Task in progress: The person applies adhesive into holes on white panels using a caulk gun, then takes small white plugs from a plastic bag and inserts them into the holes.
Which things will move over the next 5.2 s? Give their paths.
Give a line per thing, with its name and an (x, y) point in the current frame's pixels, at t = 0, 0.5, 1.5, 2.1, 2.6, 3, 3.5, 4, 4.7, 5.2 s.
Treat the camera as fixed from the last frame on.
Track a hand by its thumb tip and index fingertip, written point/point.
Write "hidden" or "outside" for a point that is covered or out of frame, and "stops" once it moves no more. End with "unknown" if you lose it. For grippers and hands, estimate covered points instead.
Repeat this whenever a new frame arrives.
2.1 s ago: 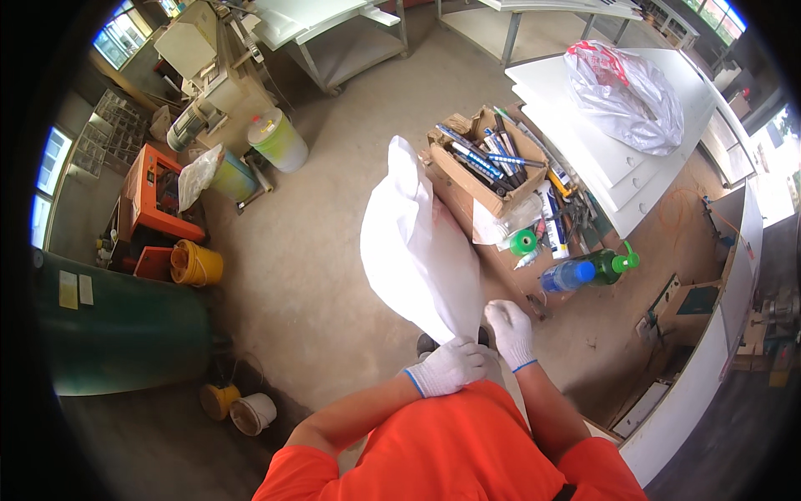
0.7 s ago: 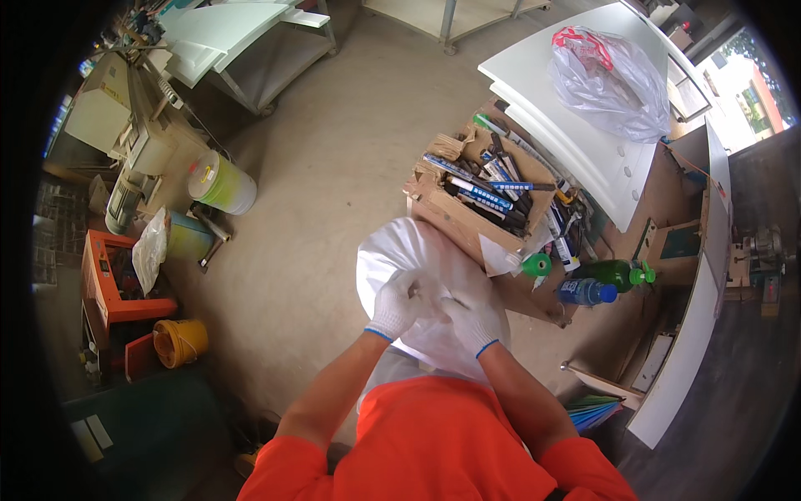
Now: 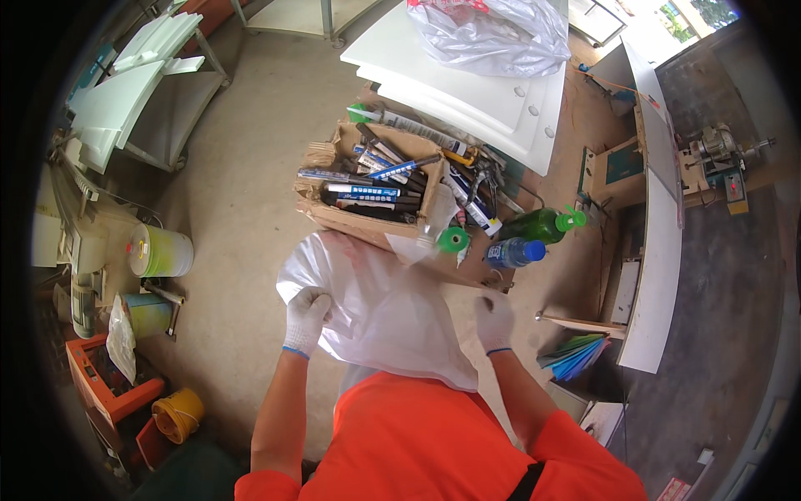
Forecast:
large white woven sack: (376, 307) (372, 308) (356, 291) (356, 288) (349, 293) (368, 305) (371, 306) (354, 301) (339, 308) (342, 314)
small thin metal blade: hidden (455, 286) (354, 307) (343, 302) (337, 317) (429, 288) (494, 265) hidden hidden hidden
left hand: (325, 298)/(330, 299) (328, 297)/(333, 300) (336, 294)/(341, 297) (336, 294)/(341, 295) (332, 298)/(337, 296) (243, 344)/(236, 336) (368, 308)/(349, 289) (362, 311)/(363, 299) (331, 293)/(334, 286) (340, 281)/(338, 275)
right hand: (472, 301)/(479, 287) (462, 301)/(461, 297) (364, 317)/(369, 310) (349, 312)/(358, 310) (344, 292)/(346, 287) (484, 289)/(483, 286) (496, 274)/(494, 269) (432, 260)/(436, 243) (354, 284)/(352, 285) (353, 291)/(351, 289)

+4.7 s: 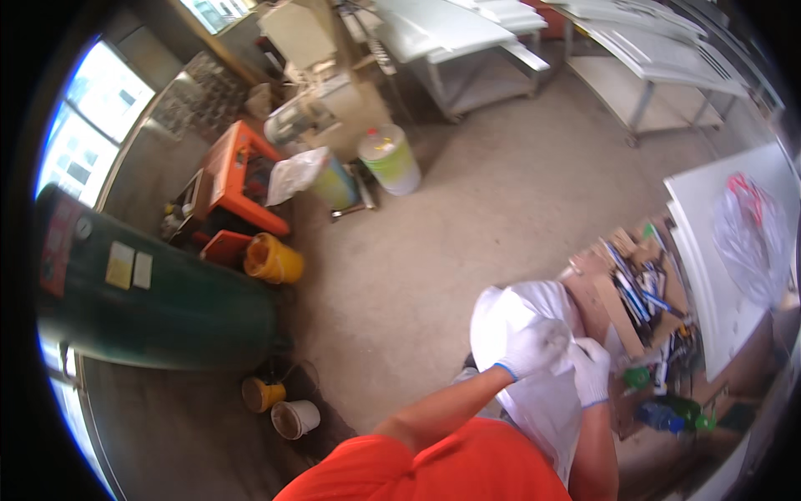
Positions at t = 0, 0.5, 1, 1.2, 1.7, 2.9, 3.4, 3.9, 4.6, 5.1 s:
large white woven sack: (532, 351) (527, 355) (532, 349) (530, 351) (536, 347) (544, 358) (553, 376) outside (541, 364) (543, 389)
white stitching string: hidden hidden hidden hidden hidden (597, 343) outside outside outside outside
left hand: (558, 340)/(562, 337) (560, 336)/(559, 330) (550, 369)/(548, 350) (543, 364)/(543, 351) (529, 347)/(540, 341) (505, 292)/(508, 285) (568, 443)/(572, 436) outside (530, 380)/(518, 379) (484, 401)/(479, 412)
right hand: (572, 347)/(569, 347) (565, 351)/(565, 349) (558, 355)/(556, 354) (564, 349)/(560, 346) (532, 343)/(541, 331) (690, 369)/(687, 375) unknown

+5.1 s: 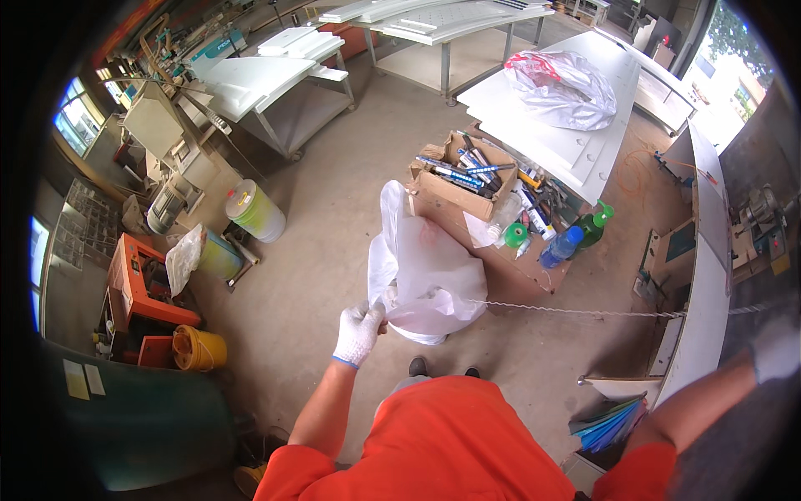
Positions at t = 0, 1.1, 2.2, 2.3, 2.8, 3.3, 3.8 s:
large white woven sack: (425, 273) (415, 275) (418, 276) (416, 277) (444, 277) stops
white stitching string: (601, 312) (524, 287) (534, 301) (565, 294) (625, 366) (629, 353) (633, 335)
left hand: (379, 302)/(384, 319) (370, 306)/(376, 320) (356, 315)/(365, 323) (351, 312)/(359, 318) (505, 334)/(502, 320) (700, 343)/(689, 378) (585, 357)/(583, 364)

